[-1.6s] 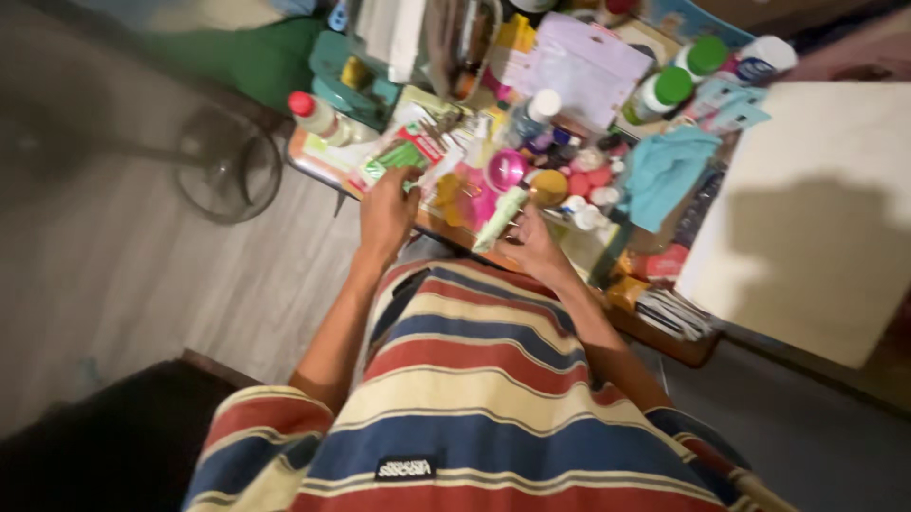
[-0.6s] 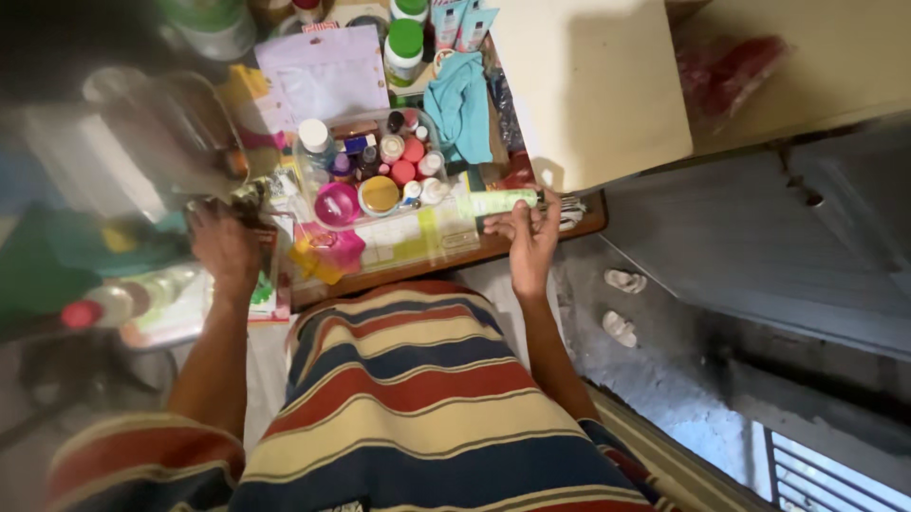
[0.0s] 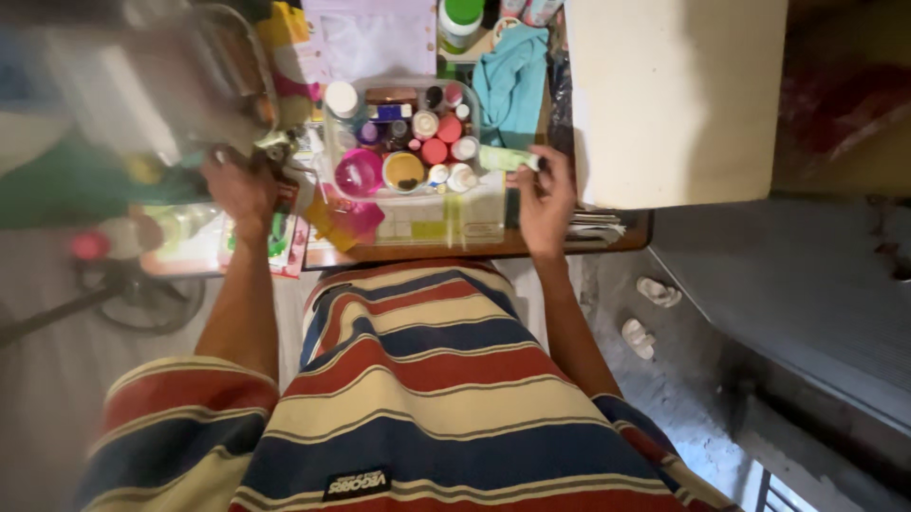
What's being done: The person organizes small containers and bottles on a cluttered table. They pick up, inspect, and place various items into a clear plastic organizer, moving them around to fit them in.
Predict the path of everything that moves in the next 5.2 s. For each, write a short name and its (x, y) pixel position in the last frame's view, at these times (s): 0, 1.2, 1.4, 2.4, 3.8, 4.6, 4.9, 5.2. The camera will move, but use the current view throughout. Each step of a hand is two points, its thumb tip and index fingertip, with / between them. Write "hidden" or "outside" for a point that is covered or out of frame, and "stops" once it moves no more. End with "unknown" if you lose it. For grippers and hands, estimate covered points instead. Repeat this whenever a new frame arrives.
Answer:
pale green tube with black cap: (507, 158) (483, 167) (482, 165) (493, 162) stops
yellow-green tube with black cap: (273, 149) (278, 145) (281, 162) (465, 208) (502, 95) (494, 102) stops
left hand: (258, 155)/(235, 149) (243, 149)/(238, 147) (244, 168)/(239, 169) (410, 193)/(405, 190) (363, 257)/(369, 245) (367, 270)/(371, 258) stops
right hand: (522, 169)/(532, 149) (480, 159)/(478, 143) (475, 157)/(481, 145) (512, 186)/(505, 165) (510, 86)/(509, 71) (490, 99)/(490, 87) stops

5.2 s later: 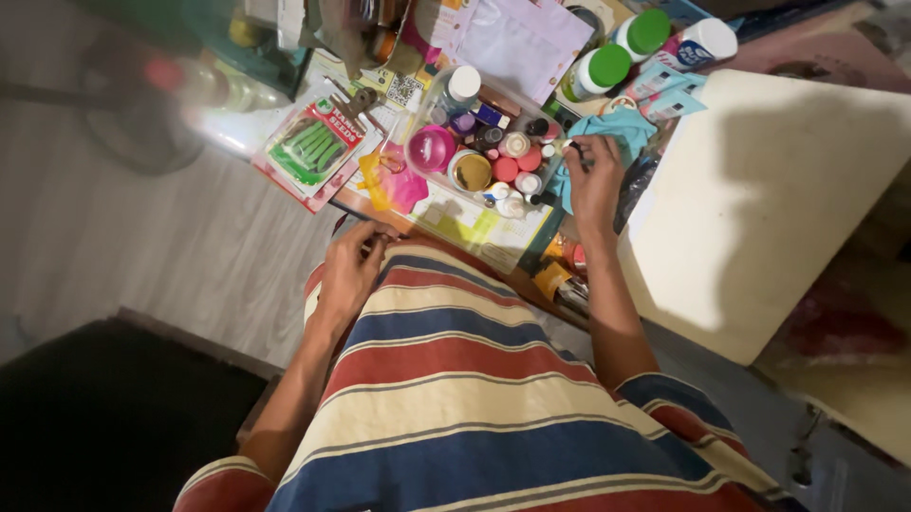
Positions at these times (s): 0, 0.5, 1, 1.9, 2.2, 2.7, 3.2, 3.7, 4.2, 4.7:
small dark bottle with white cap: hidden hidden hidden (485, 62) (546, 227) (622, 184) (590, 170) (590, 177) (585, 172) (574, 173)
left hand: (383, 240)/(391, 231) (337, 143)/(333, 132) outside (477, 70)/(485, 51) (562, 233)/(569, 214) (475, 192)/(492, 158) (403, 187)/(410, 146) (402, 187)/(411, 149) (428, 200)/(436, 173) (426, 206)/(435, 187)
right hand: (568, 150)/(574, 141) (562, 149)/(581, 126) (489, 178)/(489, 173) (540, 195)/(559, 175) (532, 249)/(548, 224) (619, 192)/(628, 177) (588, 177)/(597, 160) (590, 185)/(594, 169) (582, 181)/(592, 163) (571, 181)/(579, 161)

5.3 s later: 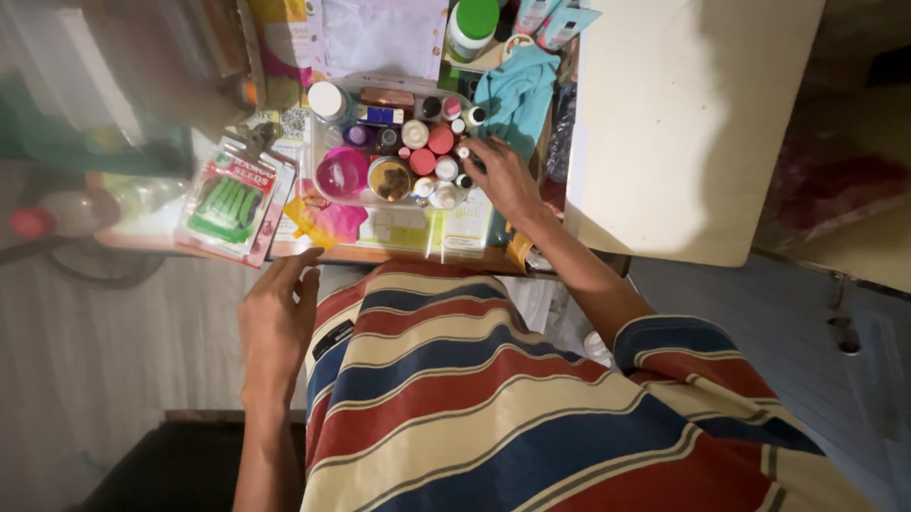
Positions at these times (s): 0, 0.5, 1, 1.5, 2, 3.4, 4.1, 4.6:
clear plastic organizer with bottles: (391, 145) (391, 145) (391, 145) (391, 145) (391, 145) (391, 160) (384, 131) (380, 122)
left hand: (312, 270)/(315, 248) (320, 282)/(320, 264) (345, 287)/(347, 269) (362, 287)/(366, 271) (364, 290)/(371, 274) (316, 155)/(311, 107) (303, 186)/(295, 147) (305, 209)/(302, 169)
right hand: (464, 162)/(462, 142) (468, 161)/(479, 139) (472, 158)/(483, 140) (470, 162)/(483, 145) (471, 161)/(485, 149) (469, 132)/(471, 114) (445, 101)/(438, 88) (438, 89)/(432, 78)

